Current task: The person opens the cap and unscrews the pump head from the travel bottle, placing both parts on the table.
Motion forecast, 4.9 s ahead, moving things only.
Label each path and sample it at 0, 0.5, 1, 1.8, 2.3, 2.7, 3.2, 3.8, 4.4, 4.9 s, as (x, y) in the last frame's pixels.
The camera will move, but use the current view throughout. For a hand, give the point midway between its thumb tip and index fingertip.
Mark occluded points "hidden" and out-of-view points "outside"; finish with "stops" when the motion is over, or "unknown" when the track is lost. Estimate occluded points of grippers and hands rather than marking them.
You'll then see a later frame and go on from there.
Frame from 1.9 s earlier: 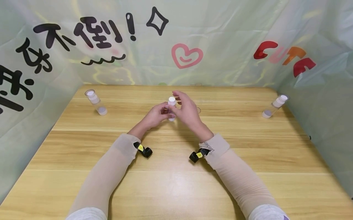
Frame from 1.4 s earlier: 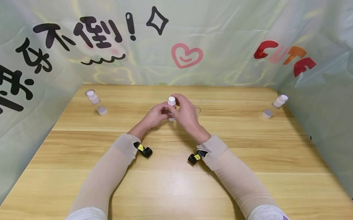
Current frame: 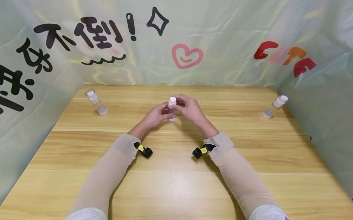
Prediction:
white pump head: (173, 101) (172, 101) (172, 101) (172, 101) (172, 101) (172, 101) (173, 101) (174, 97) (176, 97) (180, 96)
right hand: (173, 103) (174, 102) (174, 101) (172, 101) (172, 102) (172, 102) (172, 102) (174, 99) (176, 98) (180, 97)

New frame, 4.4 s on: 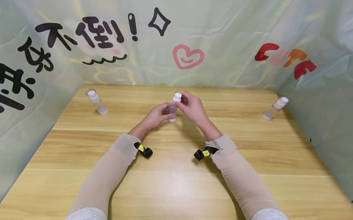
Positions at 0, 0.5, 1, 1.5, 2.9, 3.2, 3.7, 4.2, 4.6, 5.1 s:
white pump head: (177, 97) (180, 97) (185, 98) (192, 99) (206, 106) (208, 108) (209, 112) (210, 114) stops
right hand: (177, 98) (180, 98) (185, 98) (192, 98) (208, 103) (209, 106) (211, 110) (211, 113) stops

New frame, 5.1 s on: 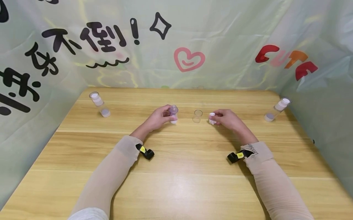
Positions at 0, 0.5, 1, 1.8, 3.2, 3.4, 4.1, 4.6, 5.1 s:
left hand: (180, 114) (180, 114) (180, 114) (179, 114) (154, 112) (148, 112) (128, 112) (111, 115) (97, 112)
right hand: (214, 116) (216, 116) (216, 116) (217, 115) (218, 111) (218, 110) (212, 106) (207, 104) (198, 102)

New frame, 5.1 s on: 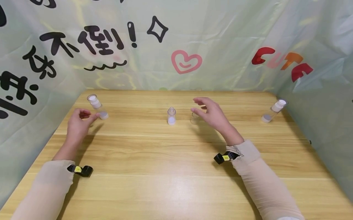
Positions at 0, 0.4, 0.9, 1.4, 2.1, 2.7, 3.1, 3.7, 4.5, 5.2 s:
clear travel bottle with white pump: (99, 108) (99, 108) (99, 108) (99, 109) (101, 111) (103, 115) (106, 117) (112, 122) (116, 126) (118, 127)
clear plastic cap: (93, 99) (93, 99) (93, 99) (93, 100) (95, 102) (98, 106) (101, 109) (107, 114) (112, 117) (114, 118)
left hand: (95, 114) (91, 107) (96, 105) (102, 107) (106, 111) (109, 116) (111, 118) (118, 123) (121, 126) (123, 129)
right hand: (195, 104) (188, 104) (176, 104) (164, 107) (150, 112) (141, 115) (136, 117) (129, 118) (115, 122) (113, 123)

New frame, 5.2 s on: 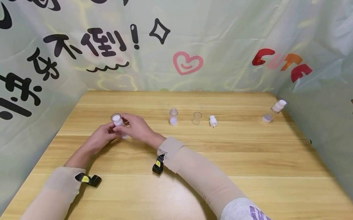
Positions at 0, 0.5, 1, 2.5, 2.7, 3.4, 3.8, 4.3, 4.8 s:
clear travel bottle with white pump: (121, 128) (124, 129) (129, 130) (147, 132) (150, 132) (158, 132) (164, 133) (171, 133) (173, 133)
clear plastic cap: (117, 119) (120, 120) (125, 122) (145, 123) (148, 123) (157, 124) (164, 124) (171, 124) (172, 124)
left hand: (126, 129) (129, 130) (133, 131) (154, 134) (157, 135) (164, 135) (171, 135) (177, 135) (178, 134)
right hand: (116, 123) (119, 125) (125, 127) (146, 131) (150, 131) (159, 132) (164, 132) (171, 131) (173, 131)

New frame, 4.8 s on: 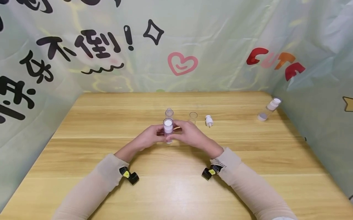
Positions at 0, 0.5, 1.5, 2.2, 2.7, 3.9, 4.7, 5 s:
clear plastic cap: (168, 124) (168, 124) (168, 125) (168, 125) (170, 114) (181, 113) (191, 117) (192, 118)
right hand: (169, 131) (169, 123) (167, 126) (166, 127) (168, 117) (178, 115) (188, 119) (190, 121)

